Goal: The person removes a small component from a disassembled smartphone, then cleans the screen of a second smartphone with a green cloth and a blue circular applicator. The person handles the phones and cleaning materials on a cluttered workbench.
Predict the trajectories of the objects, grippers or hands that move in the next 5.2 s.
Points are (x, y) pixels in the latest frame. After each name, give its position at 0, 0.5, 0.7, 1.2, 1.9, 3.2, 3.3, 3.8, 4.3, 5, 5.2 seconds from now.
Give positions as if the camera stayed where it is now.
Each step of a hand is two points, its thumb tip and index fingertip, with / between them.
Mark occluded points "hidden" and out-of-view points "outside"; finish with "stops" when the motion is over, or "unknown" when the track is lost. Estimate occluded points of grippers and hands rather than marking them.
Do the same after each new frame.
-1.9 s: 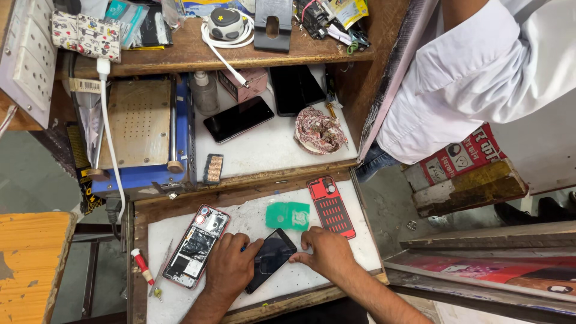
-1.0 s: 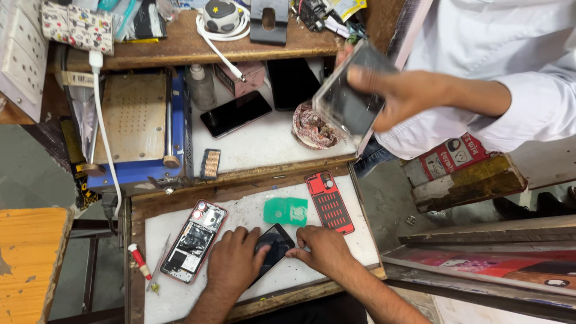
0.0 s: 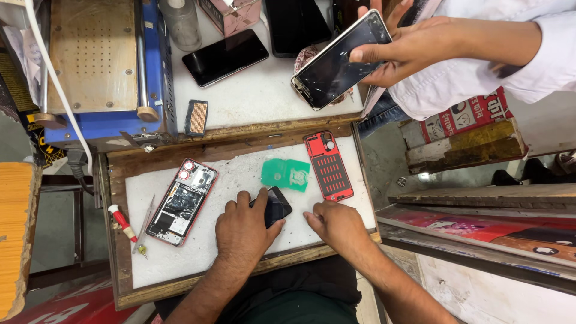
left hand: (282, 226)/(263, 189) (273, 221)/(263, 190) (256, 211)/(260, 192) (253, 208)/(263, 192) (254, 203)/(263, 188) (245, 199)/(252, 192) (244, 198)/(251, 192) (242, 205)/(252, 199) (236, 204)/(244, 201) (235, 202)/(244, 200) (240, 201)/(249, 198)
right hand: (306, 216)/(320, 221) (327, 210)/(329, 210) (351, 196)/(343, 206) (312, 209)/(311, 207) (287, 203)/(287, 198) (284, 220)/(294, 199) (284, 219)/(295, 200) (287, 221)/(311, 213) (284, 220)/(305, 211) (284, 219)/(310, 214) (284, 221)/(314, 220)

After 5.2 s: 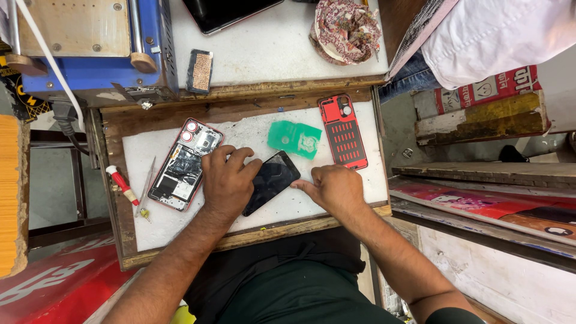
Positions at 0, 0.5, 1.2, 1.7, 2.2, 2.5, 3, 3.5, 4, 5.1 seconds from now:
small round blue tin with yellow label: hidden hidden (234, 158) (234, 158) (241, 153) (242, 152) (234, 163) (207, 188) (200, 161) (212, 159)
left hand: (246, 165)/(257, 163) (241, 166)/(249, 163) (293, 186)/(282, 152) (293, 188)/(280, 154) (237, 167)/(255, 148) (242, 168)/(256, 156) (244, 186)/(251, 163) (222, 204)/(224, 182) (213, 175)/(215, 151) (284, 194)/(274, 165)
right hand: (292, 188)/(323, 188) (293, 185)/(319, 183) (310, 186)/(323, 192) (329, 209)/(343, 215) (323, 191)/(325, 177) (276, 200)/(268, 156) (276, 200)/(270, 156) (278, 200)/(271, 154) (279, 190)/(277, 154) (282, 138)/(299, 125)

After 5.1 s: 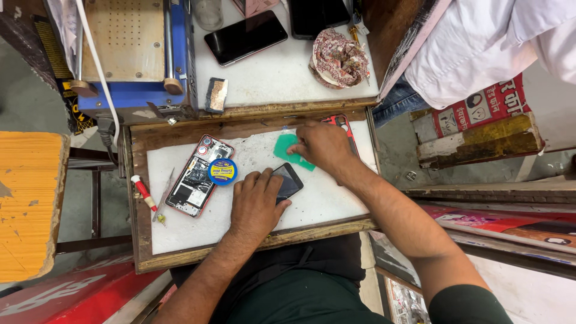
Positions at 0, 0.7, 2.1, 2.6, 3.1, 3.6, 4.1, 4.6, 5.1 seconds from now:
small round blue tin with yellow label: (222, 171) (222, 171) (255, 144) (296, 91) (250, 158) hidden hidden hidden hidden
left hand: (288, 205)/(279, 177) (288, 206)/(277, 181) (257, 157)/(265, 150) (306, 102)/(312, 87) (262, 173)/(263, 160) (250, 195)/(249, 185) (218, 219)/(226, 206) (250, 222)/(258, 209) (281, 199)/(270, 168)
right hand: (286, 154)/(301, 142) (257, 141)/(267, 126) (279, 186)/(292, 165) (279, 190)/(292, 167) (301, 196)/(300, 189) (323, 193)/(315, 184) (315, 214)/(313, 202) (324, 193)/(315, 194) (316, 174)/(315, 170)

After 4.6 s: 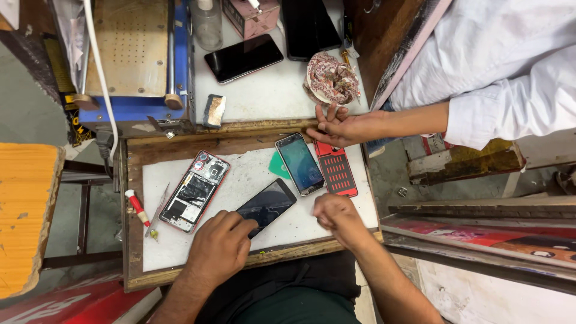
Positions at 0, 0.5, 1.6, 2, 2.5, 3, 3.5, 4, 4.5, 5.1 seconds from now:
black smartphone: (264, 208) (269, 202) (263, 225) stops
left hand: (245, 238)/(253, 225) (276, 215)/(265, 184) (259, 207)/(275, 200) (260, 206)/(274, 199) (262, 205)/(273, 199) (260, 208)/(269, 199) (258, 206)/(268, 196) stops
right hand: (319, 209)/(310, 210) (311, 190)/(310, 186) (298, 205)/(296, 198) (297, 205)/(296, 199) (299, 208)/(297, 202) (290, 231)/(293, 203) (289, 230)/(290, 195) (292, 226)/(293, 198) (295, 223)/(304, 212) (291, 227)/(291, 202)

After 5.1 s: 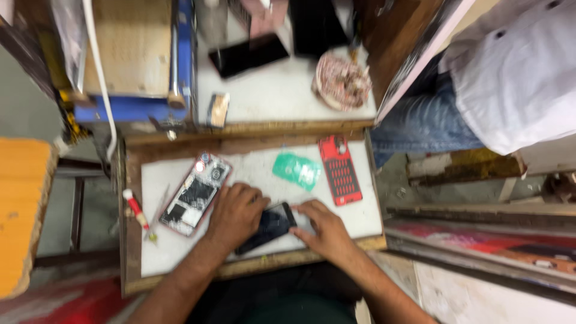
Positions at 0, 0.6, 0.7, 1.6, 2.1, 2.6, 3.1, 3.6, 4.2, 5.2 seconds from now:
small round blue tin with yellow label: hidden (254, 202) (254, 202) (247, 203) (247, 205) (250, 209) (248, 212) (246, 216) hidden hidden
left hand: (259, 207)/(268, 199) (265, 211)/(271, 202) (265, 211)/(271, 205) (254, 214)/(266, 202) (254, 213)/(261, 209) (256, 213)/(265, 208) (248, 215)/(257, 212) (253, 220)/(257, 216) (247, 217)/(254, 217) (263, 204)/(274, 198)
right hand: (293, 232)/(294, 207) (290, 236)/(297, 206) (290, 237)/(297, 207) (289, 234)/(296, 212) (289, 233)/(298, 218) (292, 237)/(305, 229) (291, 240)/(298, 216) (293, 240)/(309, 229) (293, 240)/(309, 229) (323, 221)/(315, 233)

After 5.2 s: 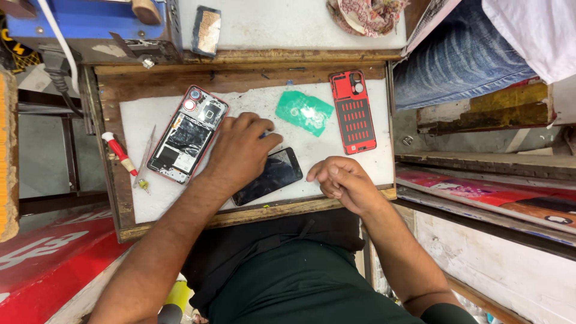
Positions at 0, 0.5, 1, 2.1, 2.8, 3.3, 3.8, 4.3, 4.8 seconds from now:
black smartphone: (268, 176) (266, 173) (271, 172) (291, 168) (300, 168) (308, 169) (308, 158) (307, 168) (306, 167)
small round blue tin with yellow label: hidden (253, 143) (253, 140) (251, 152) (227, 148) hidden hidden hidden hidden
left hand: (265, 148)/(277, 141) (293, 189)/(289, 152) (263, 162)/(258, 129) (257, 176)/(263, 145) (245, 159)/(240, 142) (234, 154)/(230, 142) (267, 154)/(283, 140) (256, 160)/(278, 146) (278, 179)/(274, 136)
right hand: (331, 168)/(322, 180) (304, 175)/(301, 162) (296, 186)/(301, 162) (283, 179)/(293, 128) (297, 184)/(289, 135) (296, 164)/(295, 131) (358, 119)/(343, 120) (295, 158)/(294, 145) (294, 153)/(295, 142)

